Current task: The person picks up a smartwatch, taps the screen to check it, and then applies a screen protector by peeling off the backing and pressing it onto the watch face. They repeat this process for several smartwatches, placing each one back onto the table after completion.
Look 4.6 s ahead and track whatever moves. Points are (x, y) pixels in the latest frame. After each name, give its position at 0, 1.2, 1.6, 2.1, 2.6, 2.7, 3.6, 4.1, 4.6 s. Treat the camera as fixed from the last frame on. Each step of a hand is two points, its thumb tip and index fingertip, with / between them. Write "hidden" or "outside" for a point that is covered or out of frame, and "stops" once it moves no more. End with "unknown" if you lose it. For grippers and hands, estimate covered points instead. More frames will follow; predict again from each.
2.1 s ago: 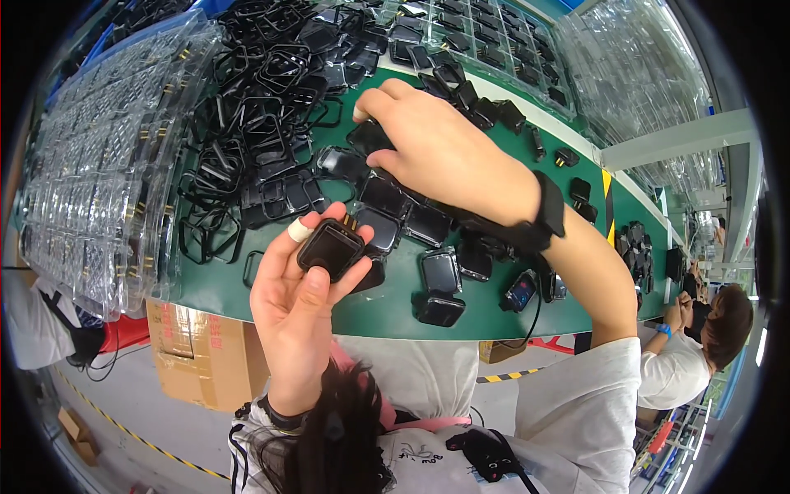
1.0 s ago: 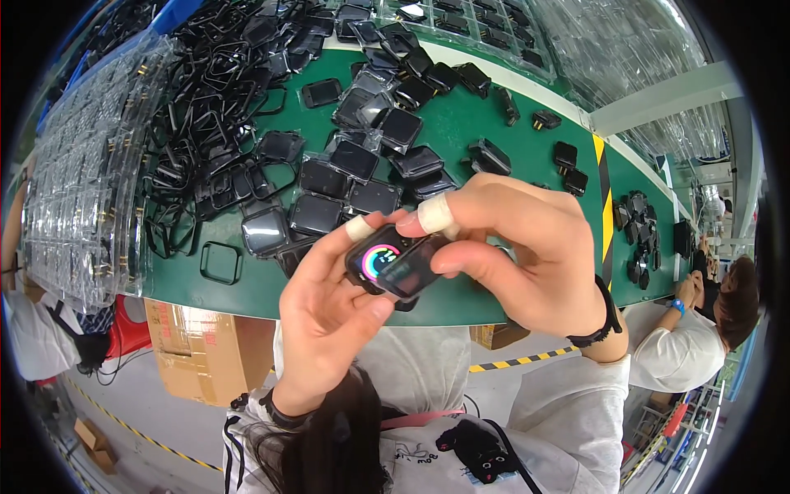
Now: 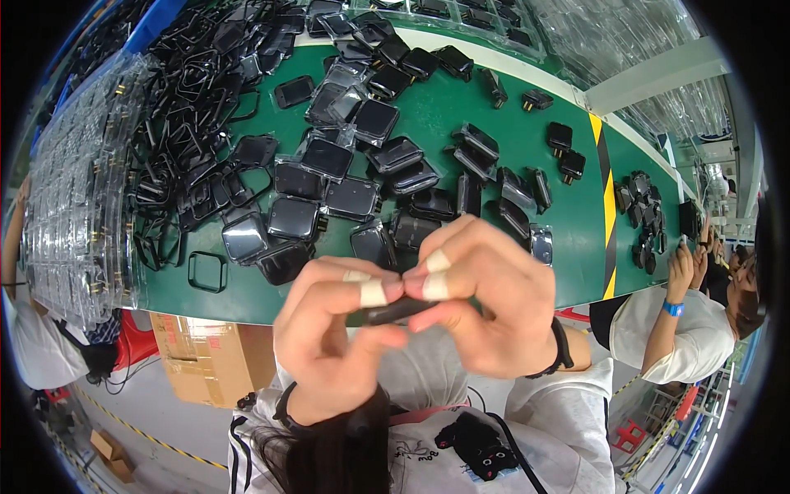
black smartwatch body: (393, 310) (434, 302) (460, 278) (441, 276) stops
black smartwatch body: (571, 164) (571, 164) (571, 163) (336, 276) (218, 258) (218, 264) (207, 278) (298, 277) (377, 280)
clear screen protector: (393, 308) (434, 301) (460, 278) (442, 273) stops
clear screen protector: (253, 151) (253, 151) (253, 151) (253, 151) (253, 151) (253, 151) (223, 180) (329, 250) (407, 320)
black watch bezel frame: hidden hidden hidden hidden (221, 236) (217, 263) (206, 279) (297, 278) (377, 280)
left hand: (409, 318)/(385, 282) (424, 308)/(416, 277) (439, 288)/(453, 256) (332, 303)/(339, 238) (209, 290)/(202, 233) (225, 289)/(214, 229) (199, 305)/(188, 249) (289, 301)/(272, 232) (375, 326)/(357, 240)
right hand: (400, 320)/(418, 283) (448, 322)/(467, 288) (572, 177)/(590, 147) (343, 188)/(306, 139) (258, 255)/(231, 239) (253, 270)/(217, 259) (270, 192)/(207, 147) (368, 280)/(337, 249) (427, 341)/(431, 332)

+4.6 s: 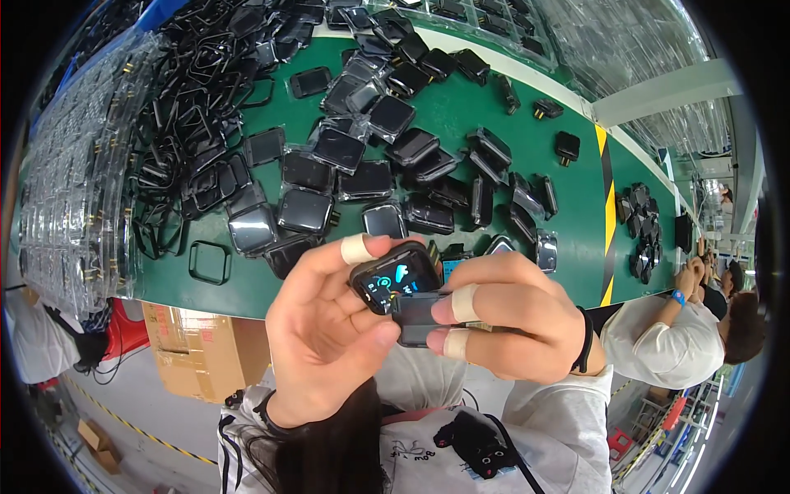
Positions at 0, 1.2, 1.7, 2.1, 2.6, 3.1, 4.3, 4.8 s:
black smartwatch body: (395, 277) (367, 248) (419, 275) (427, 281) (437, 284) (434, 283) (439, 284) (459, 304)
clear screen protector: (422, 319) (427, 319) (420, 279) (426, 284) (433, 285) (427, 286) (393, 284) (406, 304)
black watch bezel frame: (395, 277) (358, 249) hidden hidden hidden hidden hidden hidden
left hand: (390, 324)/(377, 235) (347, 273)/(334, 209) (401, 322)/(396, 238) (417, 326)/(409, 242) (409, 321)/(406, 247) (413, 332)/(413, 257) (372, 284)/(349, 250) (390, 290)/(377, 275)
right hand: (439, 340)/(447, 331) (447, 337)/(450, 328) (442, 299)/(451, 270) (442, 279)/(446, 258) (446, 291)/(453, 260) (439, 288)/(446, 259) (423, 301)/(441, 271) (427, 336)/(438, 301)

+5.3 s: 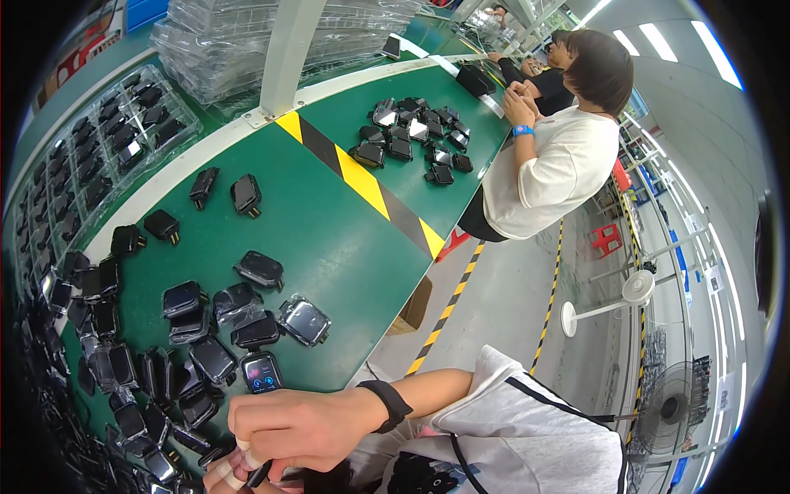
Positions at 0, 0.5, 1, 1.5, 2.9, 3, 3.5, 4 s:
black smartwatch body: (258, 473) (259, 474) (258, 477) (243, 481) (266, 483) (264, 486) (267, 467) (265, 446)
clear screen protector: (258, 473) (259, 474) hidden hidden (266, 483) (264, 486) (267, 467) (265, 446)
left hand: (248, 466)/(230, 463) (251, 464)/(228, 461) (261, 486)/(237, 466) (248, 484)/(210, 474) outside outside (259, 490)/(251, 474) (255, 459)/(245, 434)
right hand: (276, 482)/(270, 457) (272, 472)/(273, 454) (274, 477)/(278, 457) (270, 479)/(259, 466) (283, 488)/(274, 473) (287, 486)/(276, 470) (292, 469)/(274, 447) (299, 348)/(294, 296)

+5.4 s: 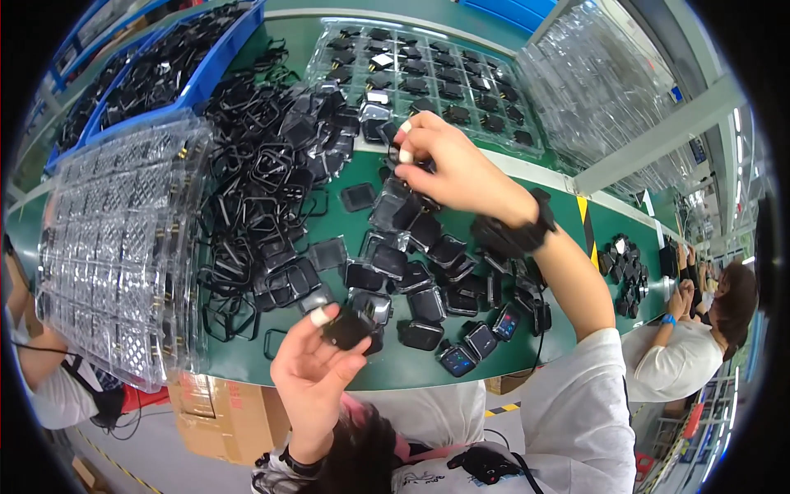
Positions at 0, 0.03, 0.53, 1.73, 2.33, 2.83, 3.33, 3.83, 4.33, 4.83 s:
black smartwatch body: (348, 329) (354, 325) (387, 327) (401, 340) (444, 332) (454, 343) (466, 369) (469, 386) (469, 375) (416, 355)
clear screen protector: hidden hidden hidden (462, 343) (482, 340) (464, 344) (471, 367) (472, 384) (471, 375) (416, 355)
black watch bezel frame: (405, 151) (404, 173) (388, 315) (404, 337) (450, 332) hidden hidden hidden hidden hidden
left hand: (360, 352)/(335, 303) (358, 347)/(332, 299) (381, 348)/(364, 298) (388, 356)/(377, 318) (445, 363)/(432, 310) (464, 372)/(448, 315) (459, 369)/(452, 346) (472, 388)/(460, 376) (443, 372)/(440, 363) (403, 368)/(402, 349)
right hand: (406, 173)/(409, 164) (405, 187)/(406, 179) (386, 321)/(385, 295) (471, 347)/(494, 353) (491, 358)/(499, 337) (473, 347)/(477, 333) (477, 379)/(487, 350) (474, 401)/(487, 370) (466, 385)/(477, 363) (542, 201)/(548, 176)

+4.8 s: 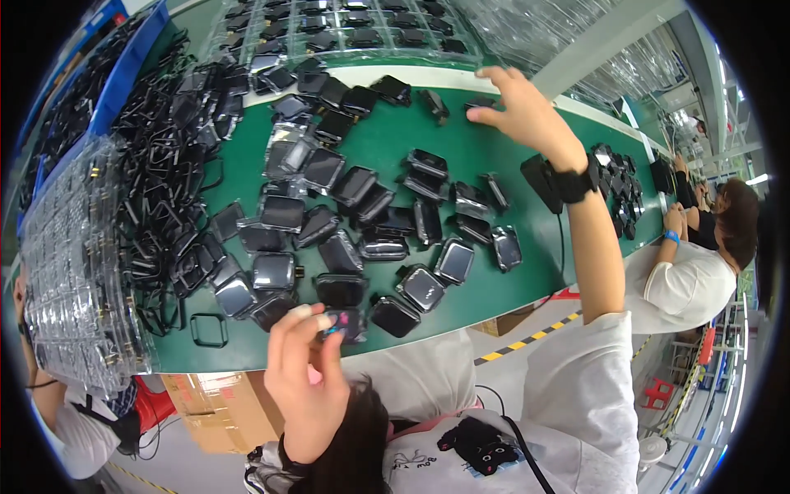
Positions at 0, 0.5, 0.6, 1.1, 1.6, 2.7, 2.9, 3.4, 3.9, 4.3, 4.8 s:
black smartwatch body: (342, 325) (328, 336) stops
black smartwatch body: (481, 106) (260, 328) (242, 336) (230, 311) (253, 330) (298, 321) (323, 313) (352, 322) (375, 349) (380, 335) (361, 332)
clear screen protector: (342, 325) (328, 336) stops
clear screen protector: hidden hidden hidden hidden hidden (343, 323) (345, 320) (354, 325) (373, 349) (379, 335) (360, 333)
black watch bezel frame: hidden hidden (192, 180) (224, 311) (249, 330) (297, 321) (323, 313) hidden hidden hidden hidden
left hand: (335, 340)/(322, 321) (261, 349)/(252, 280) (247, 361)/(230, 296) (237, 335)/(217, 277) (261, 356)/(232, 298) (307, 348)/(278, 288) (344, 344)/(303, 278) (375, 346)/(336, 291) (375, 345)/(354, 328) (372, 341)/(352, 331) (342, 332)/(322, 330)
right hand: (480, 114)/(482, 84) (255, 256)/(206, 236) (211, 183)/(192, 172) (245, 311)/(209, 295) (254, 280)/(229, 259) (381, 308)/(375, 306) (389, 320)/(369, 309) (379, 321)/(364, 299) (386, 362)/(378, 323) (380, 357)/(376, 319) (368, 345)/(365, 321)

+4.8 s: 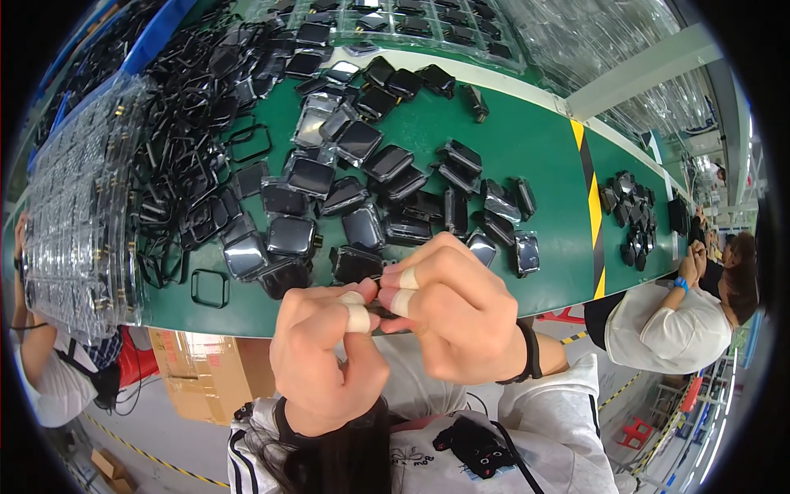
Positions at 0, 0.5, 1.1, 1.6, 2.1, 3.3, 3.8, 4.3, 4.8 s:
black smartwatch body: (383, 306) (481, 156) hidden hidden (492, 153) (492, 153) (492, 153) (492, 153) hidden
black smartwatch body: (475, 103) (475, 103) (410, 146) (217, 249) (255, 260) (226, 235) (293, 264) (347, 276) (347, 286)
clear screen protector: (383, 306) (481, 156) hidden hidden (490, 154) (490, 154) (490, 154) hidden hidden
clear screen protector: hidden hidden hidden hidden hidden (304, 243) (355, 307) (357, 278) (353, 286)
black watch bezel frame: hidden hidden hidden (238, 148) (265, 259) (235, 237) (301, 264) hidden hidden
left hand: (359, 305)/(344, 296) (406, 284)/(352, 235) (294, 260)/(318, 206) (217, 273)/(225, 219) (276, 288)/(253, 224) (251, 271)/(213, 202) (321, 309)/(278, 218) (368, 315)/(338, 225) (328, 322)/(336, 237)
right hand: (385, 323)/(391, 294) (489, 190)/(496, 147) (419, 168)/(395, 112) (258, 159)/(254, 143) (276, 243)/(263, 213) (328, 306)/(307, 292) (379, 303)/(373, 300) (373, 282)/(365, 243) (392, 293)/(389, 274)

